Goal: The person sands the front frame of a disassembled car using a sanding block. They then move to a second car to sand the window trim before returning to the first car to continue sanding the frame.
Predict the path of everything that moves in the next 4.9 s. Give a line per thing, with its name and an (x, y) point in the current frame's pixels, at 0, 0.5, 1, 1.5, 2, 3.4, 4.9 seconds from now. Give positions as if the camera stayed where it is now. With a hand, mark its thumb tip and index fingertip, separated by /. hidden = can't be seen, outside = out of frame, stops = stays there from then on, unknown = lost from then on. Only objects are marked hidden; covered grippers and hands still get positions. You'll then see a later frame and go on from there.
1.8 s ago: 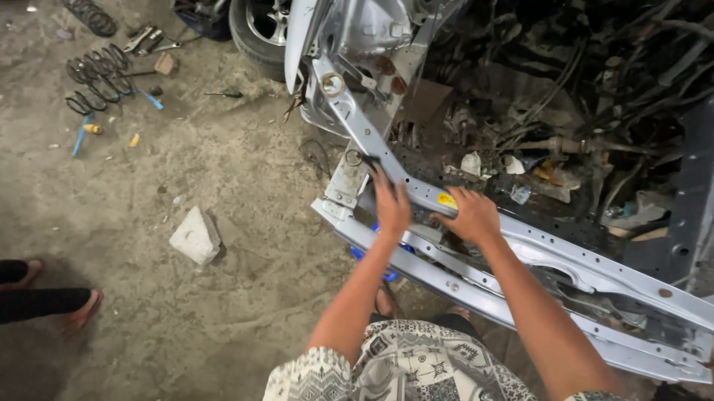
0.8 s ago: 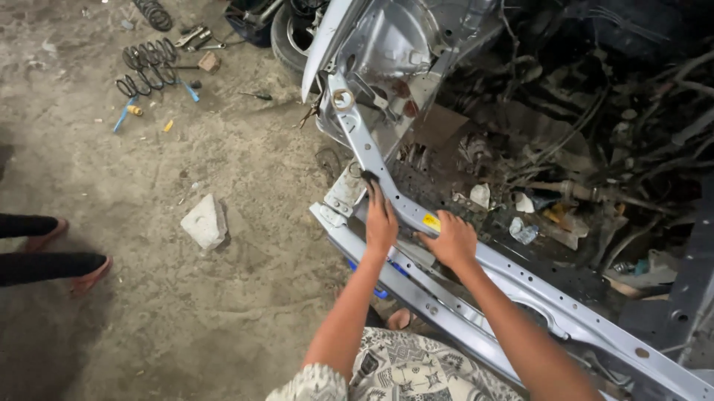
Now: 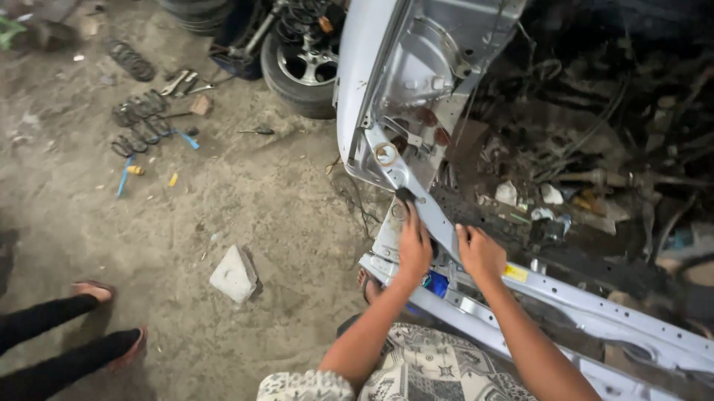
black sanding pad: (405, 197) (404, 186) (394, 193) (395, 186) (398, 192) (628, 319) (648, 342)
left hand: (421, 223)/(409, 200) (413, 222)/(408, 192) (409, 231)/(411, 196) (403, 222)/(410, 189) (402, 230)/(411, 197) (543, 297)/(555, 277) (558, 299)/(552, 270)
right hand: (457, 228)/(464, 236) (456, 223)/(467, 227) (457, 224)/(468, 227) (459, 225)/(470, 225) (460, 228)/(467, 230) (619, 328)/(643, 313) (642, 358)/(653, 352)

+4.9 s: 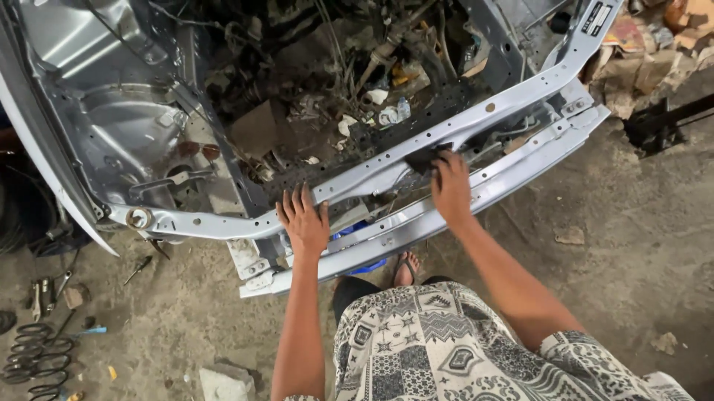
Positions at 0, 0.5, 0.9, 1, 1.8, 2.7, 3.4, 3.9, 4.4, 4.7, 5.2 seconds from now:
black sanding pad: (425, 159) (420, 166) (382, 227) (401, 217) hidden hidden hidden hidden hidden (429, 209) (429, 212)
left hand: (326, 200)/(305, 185) (325, 204)/(305, 188) (341, 230)/(321, 208) (356, 245)/(336, 222) (393, 250)/(381, 228) (438, 258)/(430, 230) (438, 238)/(413, 223) (447, 237)/(419, 228) (448, 242)/(421, 233) (444, 238)/(419, 229) (441, 244)/(416, 233)
right hand: (433, 173)/(434, 163) (425, 176)/(426, 168) (397, 233)/(390, 227) (414, 227)/(410, 220) (446, 231)/(455, 204) (511, 236)/(513, 227) (459, 232)/(458, 225) (445, 207)/(450, 195) (452, 202)/(452, 196) (441, 213)/(441, 213) (432, 217)/(435, 209)

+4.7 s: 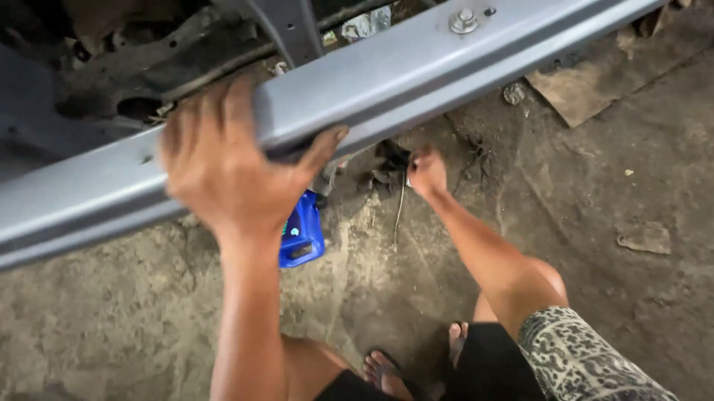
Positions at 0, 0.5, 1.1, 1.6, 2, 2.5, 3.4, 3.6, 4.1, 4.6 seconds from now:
black sanding pad: (394, 155) (401, 173) outside outside outside outside outside outside outside outside
left hand: (347, 130)/(247, 78) (340, 155)/(252, 107) (350, 107)/(227, 49) (516, 240)/(401, 125) unknown
right hand: (415, 163)/(416, 163) (405, 181)/(413, 170) outside (638, 1)/outside outside outside outside outside outside outside

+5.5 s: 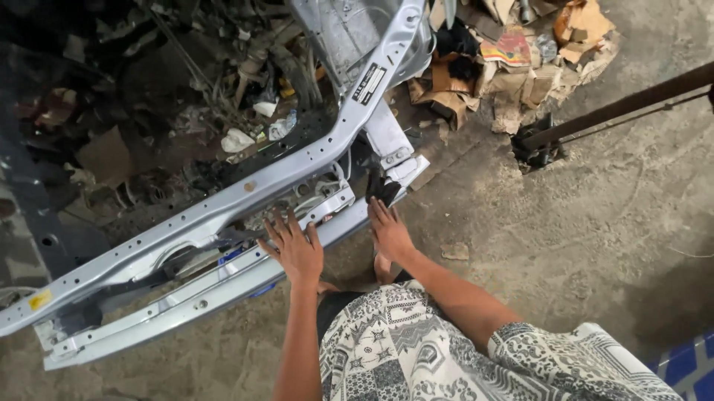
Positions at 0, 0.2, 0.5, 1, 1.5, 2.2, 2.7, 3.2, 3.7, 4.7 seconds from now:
black sanding pad: (383, 190) (413, 176) (374, 198) (387, 183) (370, 86) (370, 87) (301, 157) (322, 145) (325, 136) (243, 210)
left hand: (311, 224)/(289, 211) (312, 223)/(290, 211) (314, 225)/(291, 212) (315, 222)/(297, 208) (341, 150)/(317, 130) (316, 166)/(294, 149) (210, 224)/(191, 205) (211, 217)/(181, 202) (211, 217)/(180, 202) (208, 227)/(170, 213)
right hand: (369, 229)/(369, 206) (397, 207)/(398, 183) (374, 239)/(367, 218) (386, 185)/(382, 180) (366, 141)/(352, 115) (364, 119)/(360, 89) (293, 185)/(290, 147) (300, 175)/(308, 139) (299, 163)/(315, 127) (243, 256)/(232, 221)

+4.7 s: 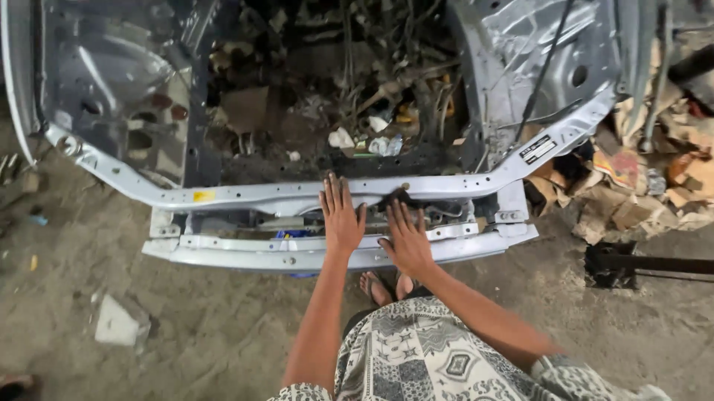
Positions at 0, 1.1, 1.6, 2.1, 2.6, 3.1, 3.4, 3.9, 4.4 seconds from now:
black sanding pad: (398, 203) (286, 200) (226, 202) (194, 205) (166, 200) (161, 202) (160, 200) (150, 214) (142, 205)
left hand: (365, 203)/(345, 179) (252, 253)/(238, 232) (243, 265)/(233, 240) (239, 264)/(233, 242) (202, 264)/(186, 241) (188, 242)/(156, 218) (205, 218)/(167, 199) (195, 206)/(163, 206) (190, 199)/(152, 198)
right hand: (378, 239)/(386, 207) (280, 237)/(277, 205) (226, 237)/(217, 205) (190, 234)/(182, 206) (167, 230)/(159, 202) (181, 226)/(158, 209) (182, 207)/(167, 175) (211, 205)/(204, 187) (208, 206)/(202, 187)

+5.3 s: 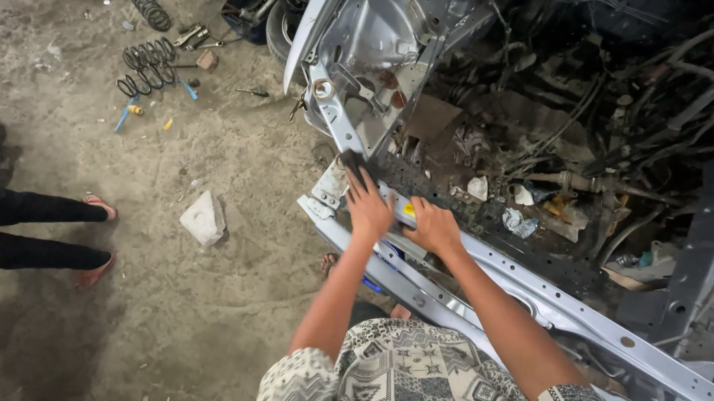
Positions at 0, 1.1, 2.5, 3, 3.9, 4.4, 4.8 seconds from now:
black sanding pad: (356, 166) (354, 164) (370, 188) (352, 157) (390, 197) (401, 202) (423, 233)
left hand: (395, 193)/(362, 169) (388, 181)/(355, 163) (406, 217)/(376, 191) (378, 175)/(353, 157) (411, 227)/(393, 198) (415, 240)/(409, 208) (401, 261)/(405, 235)
right hand: (405, 228)/(413, 203) (404, 228)/(412, 205) (408, 226)/(413, 203) (398, 228)/(414, 205) (414, 229)/(411, 191) (402, 228)/(399, 188) (422, 246)/(430, 206)

